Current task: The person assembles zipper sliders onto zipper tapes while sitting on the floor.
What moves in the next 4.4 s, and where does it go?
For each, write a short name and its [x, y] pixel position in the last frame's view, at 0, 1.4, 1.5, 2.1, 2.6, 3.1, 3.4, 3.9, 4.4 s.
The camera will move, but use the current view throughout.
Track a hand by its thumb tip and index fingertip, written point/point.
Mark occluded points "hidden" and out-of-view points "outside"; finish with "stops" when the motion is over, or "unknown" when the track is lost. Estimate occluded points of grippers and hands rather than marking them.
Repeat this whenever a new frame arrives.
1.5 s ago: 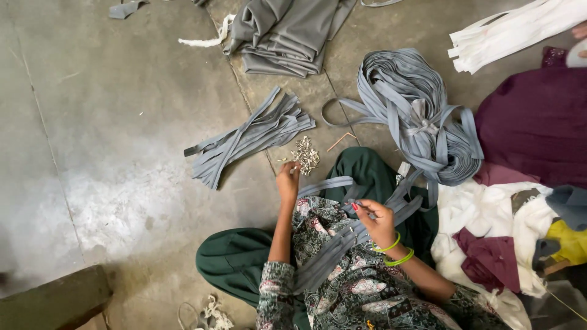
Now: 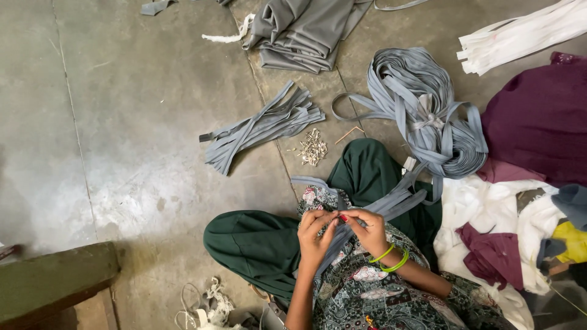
short grey zipper tape: [321, 184] [315, 191] [315, 191] [319, 196] [317, 193] [314, 199] [315, 199] [329, 202] [330, 206]
small metal zipper slider: [338, 215] [342, 222] [342, 223] [342, 222] [341, 220] [345, 225] [347, 224] [347, 240] [347, 257]
left hand: [338, 222]/[334, 214] [342, 224]/[337, 223] [341, 225]/[337, 224] [342, 223]/[340, 223] [339, 223]/[335, 211] [345, 227]/[338, 218] [346, 226]/[339, 211] [346, 239]/[344, 239] [352, 258]/[343, 261]
right hand: [346, 217]/[343, 212] [350, 218]/[346, 217] [350, 219]/[346, 219] [352, 218]/[348, 216] [358, 208]/[354, 224] [349, 222]/[350, 231] [354, 218]/[358, 235] [355, 222]/[366, 230] [349, 256]/[362, 252]

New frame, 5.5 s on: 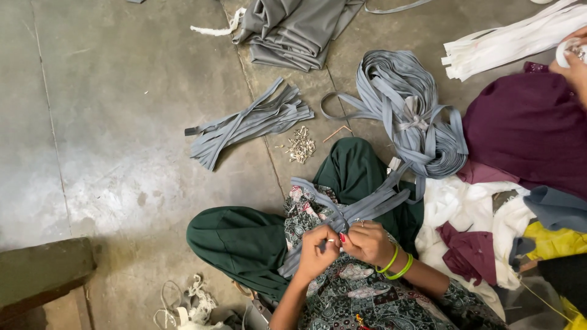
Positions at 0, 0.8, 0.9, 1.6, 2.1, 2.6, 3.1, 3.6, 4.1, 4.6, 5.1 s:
small metal zipper slider: [334, 241] [338, 233] [339, 233] [334, 230] [338, 230] [337, 229] [348, 227] [350, 234] stops
left hand: [337, 243]/[334, 243] [333, 231]/[334, 236] [334, 233]/[335, 237] [334, 229]/[333, 235] [335, 228]/[335, 233] [336, 229]/[332, 235] [345, 226]/[345, 227] [350, 236]/[349, 237] [349, 250]/[341, 251] [348, 253]/[341, 255] [343, 234]/[341, 242]
right hand: [342, 238]/[357, 243] [343, 235]/[344, 228] [344, 236]/[345, 229] [339, 231]/[340, 227] [344, 231]/[344, 227] [342, 228]/[343, 227] [360, 222]/[366, 225] [354, 221]/[358, 230] [351, 240]/[359, 243] [349, 246]/[358, 247] [353, 228]/[354, 226]

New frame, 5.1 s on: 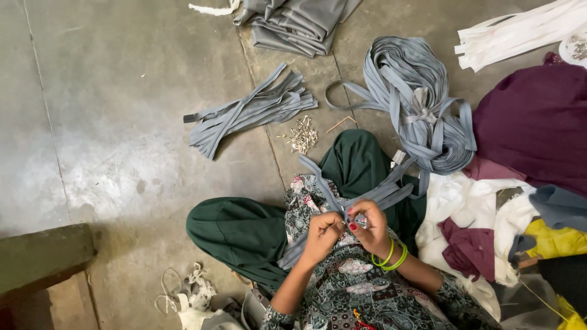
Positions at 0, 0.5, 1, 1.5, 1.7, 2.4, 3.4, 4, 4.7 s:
short grey zipper tape: [325, 188] [326, 184] [332, 186] [305, 183] [305, 188] [309, 190] [314, 194] [314, 201] [312, 189]
small metal zipper slider: [344, 225] [343, 221] [331, 216] [319, 211] [331, 219] hidden hidden [327, 250] [327, 229]
left hand: [340, 224]/[338, 232] [336, 223]/[337, 231] [340, 230]/[339, 235] [315, 212]/[320, 222] [326, 218]/[333, 228] [340, 225]/[338, 228] [336, 243]/[330, 245] [332, 252]/[329, 253] [320, 230]/[320, 238]
right hand: [351, 219]/[353, 217] [347, 224]/[345, 219] [332, 251]/[331, 249] [342, 210]/[338, 194] [330, 219]/[325, 200] [338, 213]/[344, 222] [337, 230]/[348, 234] [334, 244]/[346, 247] [331, 233]/[332, 225]

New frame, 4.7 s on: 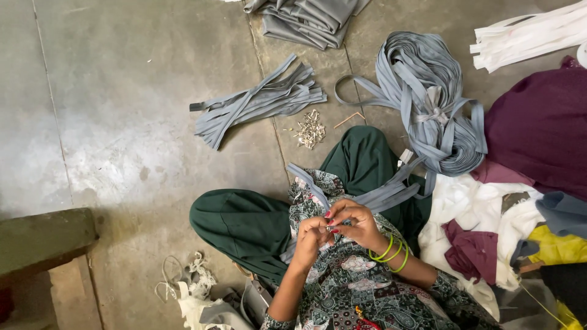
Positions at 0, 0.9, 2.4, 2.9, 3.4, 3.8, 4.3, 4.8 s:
short grey zipper tape: [314, 188] [315, 203] [352, 201] [364, 197] [382, 191] [385, 170] [368, 153] [351, 160]
large brass-handled scissors: hidden hidden hidden hidden [153, 204] [308, 165] [374, 218] [375, 220]
small metal zipper slider: [328, 228] [302, 214] hidden hidden hidden hidden hidden hidden
left hand: [321, 228]/[321, 237] [301, 213]/[304, 222] unknown
right hand: [332, 232]/[334, 224] [313, 223]/[317, 205] [385, 173]/[364, 172] [402, 177]/[380, 176] [426, 166]/[414, 152] [432, 145]/[426, 137] [442, 146]/[420, 144] [385, 183]/[379, 179]

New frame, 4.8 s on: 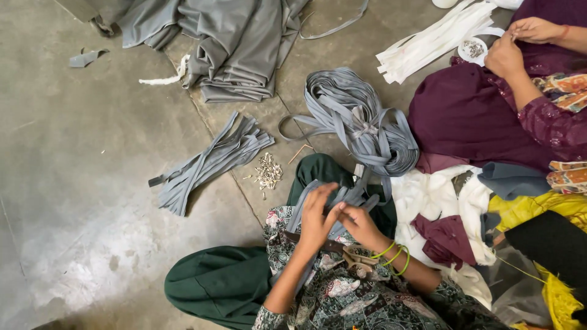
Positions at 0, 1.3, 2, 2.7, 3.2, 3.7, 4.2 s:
short grey zipper tape: [301, 202] [272, 214] [277, 216] [281, 214] [261, 218] [257, 224] [262, 224]
large brass-handled scissors: [341, 251] [335, 238] [324, 233] [319, 234] [328, 166] [322, 141] [333, 148]
left hand: [342, 204]/[334, 186] [241, 208]/[244, 206] [269, 217]/[269, 215] [283, 217]/[284, 218] [237, 226]/[237, 223] [263, 243]/[263, 241] [278, 241]/[277, 236]
right hand: [339, 214]/[334, 211] [346, 255]/[357, 252] [340, 262]/[344, 263] [332, 254]/[337, 249] [342, 182]/[344, 188] [332, 155]/[343, 155] [346, 163]/[347, 157]

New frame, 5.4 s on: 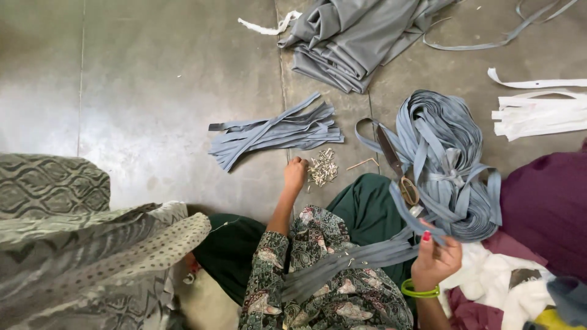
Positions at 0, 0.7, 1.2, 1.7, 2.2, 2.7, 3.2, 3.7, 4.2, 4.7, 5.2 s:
short grey zipper tape: [408, 215] [376, 208] [373, 215] [371, 210] [373, 213] [373, 215] [372, 215] [376, 213] [374, 218] stops
small metal zipper slider: hidden [337, 239] [345, 249] [327, 232] [336, 245] [332, 250] [330, 250] [335, 248] [342, 254] [345, 252] [346, 250]
left hand: [305, 167]/[306, 164] [335, 233]/[339, 226] [340, 251]/[344, 243] [328, 234]/[328, 228] [332, 247]/[330, 241] [327, 254]/[327, 245] [325, 251]/[325, 244] [332, 251]/[331, 239] [341, 255]/[336, 253] [344, 252]/[339, 250] [344, 253]/[340, 250]
right hand: [430, 236]/[440, 235] [343, 251]/[343, 244] [346, 261]/[344, 253] [350, 245]/[351, 237] [343, 250]/[344, 244] [340, 251]/[342, 246] [339, 249]/[341, 245] [350, 242]/[344, 235] [354, 245]/[349, 242] [355, 246]/[350, 239] [354, 246]/[353, 244]

